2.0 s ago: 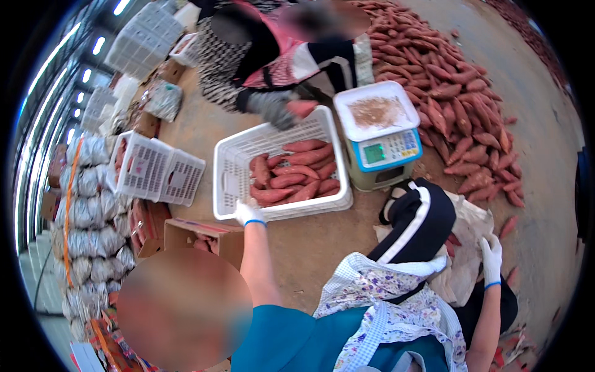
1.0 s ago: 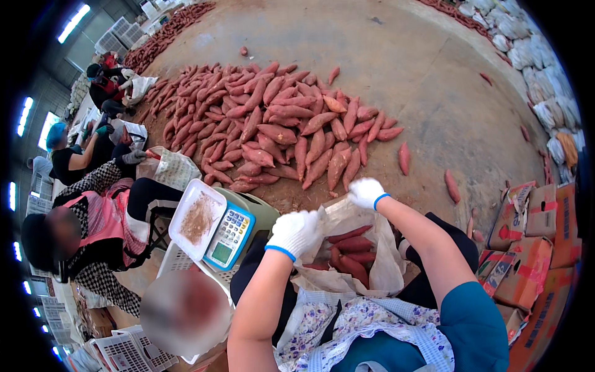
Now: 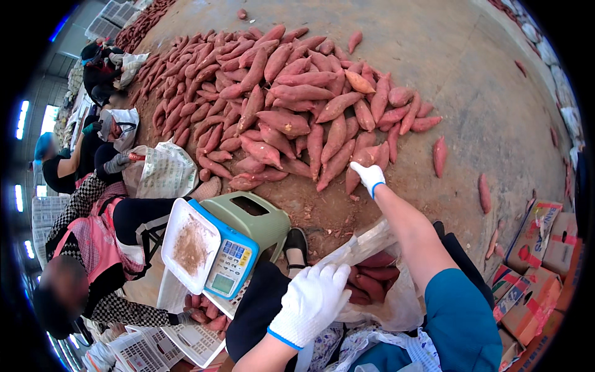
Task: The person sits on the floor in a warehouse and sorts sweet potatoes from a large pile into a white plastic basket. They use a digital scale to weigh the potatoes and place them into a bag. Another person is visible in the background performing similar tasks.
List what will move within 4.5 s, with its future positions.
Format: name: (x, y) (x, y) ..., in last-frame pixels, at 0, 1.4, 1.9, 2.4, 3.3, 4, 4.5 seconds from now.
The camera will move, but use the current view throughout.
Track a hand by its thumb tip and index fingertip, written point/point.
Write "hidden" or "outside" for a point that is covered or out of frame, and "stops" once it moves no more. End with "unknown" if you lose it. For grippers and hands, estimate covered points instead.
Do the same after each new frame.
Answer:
white woven bag: (372, 279) (372, 311) stops
plump sweet potato: (360, 165) (184, 235) (193, 262) (193, 262) outside hidden hidden
left hand: (347, 290)/(346, 267) (197, 245)/(173, 231) (173, 262)/(155, 254) (179, 267)/(161, 255) outside/(212, 369) (238, 370)/(247, 370) (251, 370)/outside
right hand: (352, 164)/(360, 173) (471, 213)/(448, 216) (453, 221)/(427, 222) (458, 235)/(429, 231) (473, 168)/(456, 159) (480, 178)/(465, 165) (456, 184)/(438, 178)

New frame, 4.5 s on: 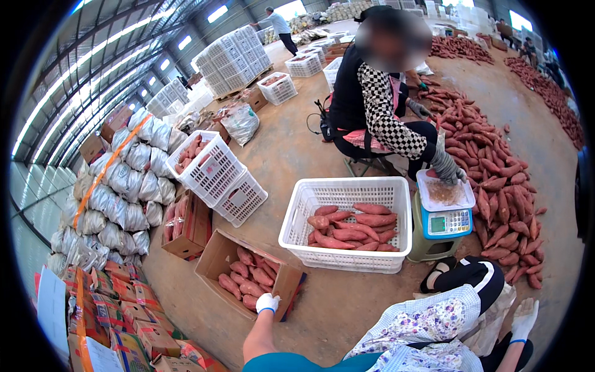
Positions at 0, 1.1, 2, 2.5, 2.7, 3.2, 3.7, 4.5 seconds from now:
white woven bag: (493, 318) (498, 305) (509, 295) (510, 296) (510, 299) (502, 298) stops
open cardboard box: (249, 276) (309, 298) (357, 290) stops
left hand: (280, 295)/(273, 298) (355, 293)/(347, 281) (538, 260)/(538, 260) (543, 256)/(544, 255) (543, 258)/(543, 257) (545, 260)/(547, 252) (543, 244)/(548, 247) (543, 215)/(550, 215)
right hand: (537, 303)/(532, 298) (530, 287)/(523, 283) (520, 294)/(527, 289) (527, 292)/(530, 288) (525, 292)/(528, 291) (512, 294)/(516, 288) (519, 283)/(514, 276) (494, 271)/(486, 272)

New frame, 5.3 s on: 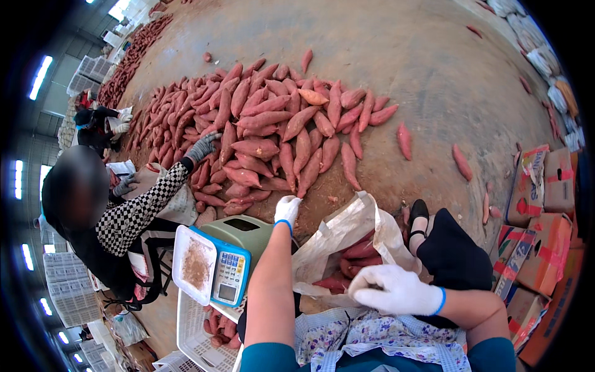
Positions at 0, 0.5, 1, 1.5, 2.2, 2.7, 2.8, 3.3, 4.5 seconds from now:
white woven bag: (349, 251) (349, 229) (360, 237) (331, 268) (339, 281) (341, 278) (343, 277) (350, 282) (318, 287)
large tapered sweet potato: (310, 172) (322, 174) (323, 167) (290, 205) (195, 278) (195, 282) (197, 280) (192, 318) outside
left hand: (298, 198)/(295, 197) (323, 194)/(310, 198) (340, 182)/(312, 177) (294, 209)/(291, 199) (207, 282)/(183, 270) (187, 275)/(167, 271) (193, 273)/(171, 267) (197, 316)/(185, 307) outside
right hand: (356, 296)/(355, 294) (350, 300)/(347, 291) (364, 297)/(365, 291) (358, 311)/(359, 306) (351, 296)/(352, 290) (350, 292)/(349, 287) (352, 290)/(352, 284) (354, 262)/(355, 257) (385, 269)/(381, 261)

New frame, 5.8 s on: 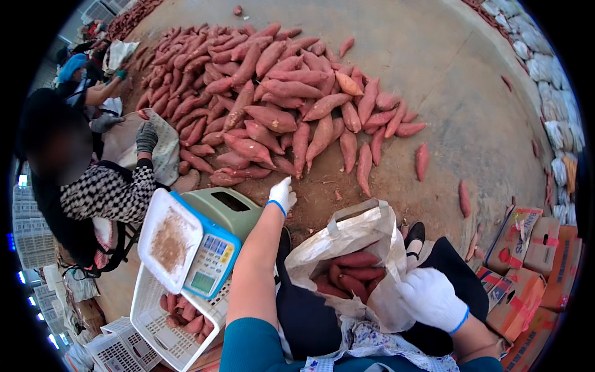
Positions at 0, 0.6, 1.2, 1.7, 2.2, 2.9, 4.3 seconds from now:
white woven bag: (351, 265) (345, 259) (355, 274) (359, 278) (359, 284) (358, 269) (350, 269)
long pointed sweet potato: (284, 166) (290, 171) (271, 212) (238, 271) (181, 307) (197, 302) hidden
long slender sweet potato: (300, 147) (300, 147) (300, 147) (300, 147) (300, 147) (300, 147) (275, 208)
left hand: (287, 177)/(288, 180) (302, 177)/(305, 185) (277, 251)/(262, 249) (251, 309)/(247, 303) (199, 332)/(205, 331) (179, 297)/(190, 294) (289, 237)/(282, 220)
right hand: (401, 299)/(402, 290) (389, 302)/(391, 293) (371, 300)/(375, 294) (356, 290)/(360, 283) (361, 285)/(364, 278) (381, 282)/(384, 274) (391, 308)/(389, 296)

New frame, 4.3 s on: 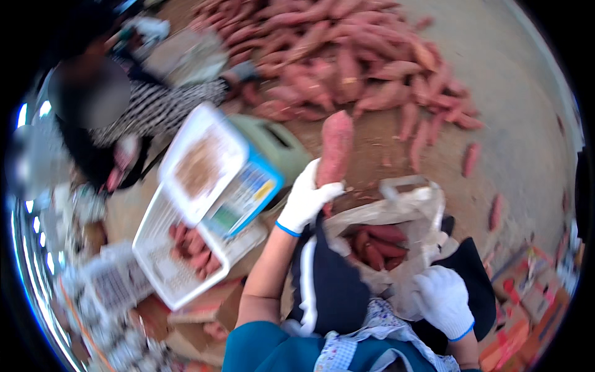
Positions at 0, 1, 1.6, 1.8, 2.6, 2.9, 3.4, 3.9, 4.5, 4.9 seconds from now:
white woven bag: (390, 242) (385, 241) (387, 237) (408, 227) (399, 249) (387, 256) (394, 235) (377, 245) (387, 229) (387, 229)
large sweet potato with thin tail: (383, 97) (383, 97) (383, 97) (398, 96) (384, 104) (118, 216) (188, 249) hidden hidden hidden
left hand: (338, 189)/(333, 169) (194, 252)/(190, 239) (376, 120)/(376, 111) (388, 111)/(386, 94) (362, 109)/(372, 92) (110, 222)/(128, 196) (173, 248)/(184, 239) (156, 241)/(154, 234) (353, 158)/(356, 149) (367, 157)/(366, 158)
right hand: (417, 295)/(419, 282) (398, 277)/(404, 271) (418, 288)/(418, 276) (429, 280)/(430, 267) (428, 307)/(431, 298) (425, 303)/(423, 296) (411, 257)/(409, 249) (406, 245)/(406, 235) (425, 155)/(432, 157) (405, 155)/(407, 166)

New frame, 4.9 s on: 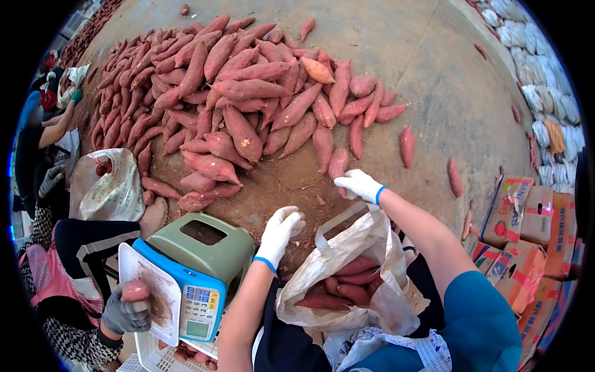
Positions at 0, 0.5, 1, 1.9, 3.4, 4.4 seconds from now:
slim curved sweet potato: (338, 169) (276, 214) (251, 215) (202, 349) hidden hidden
medium red sweet potato: (323, 147) (320, 146) (333, 152) (370, 171) (376, 226) (383, 233)
left hand: (294, 212)/(295, 209) (273, 209)/(269, 202) (284, 237)/(246, 188) (189, 359)/(194, 349) (218, 328)/(209, 330) (222, 336)/(211, 331)
right hand: (334, 184)/(341, 192) (317, 149)/(333, 152) (332, 142)/(333, 145) (381, 161)/(363, 153) (389, 220)/(373, 202) (395, 230)/(376, 214)

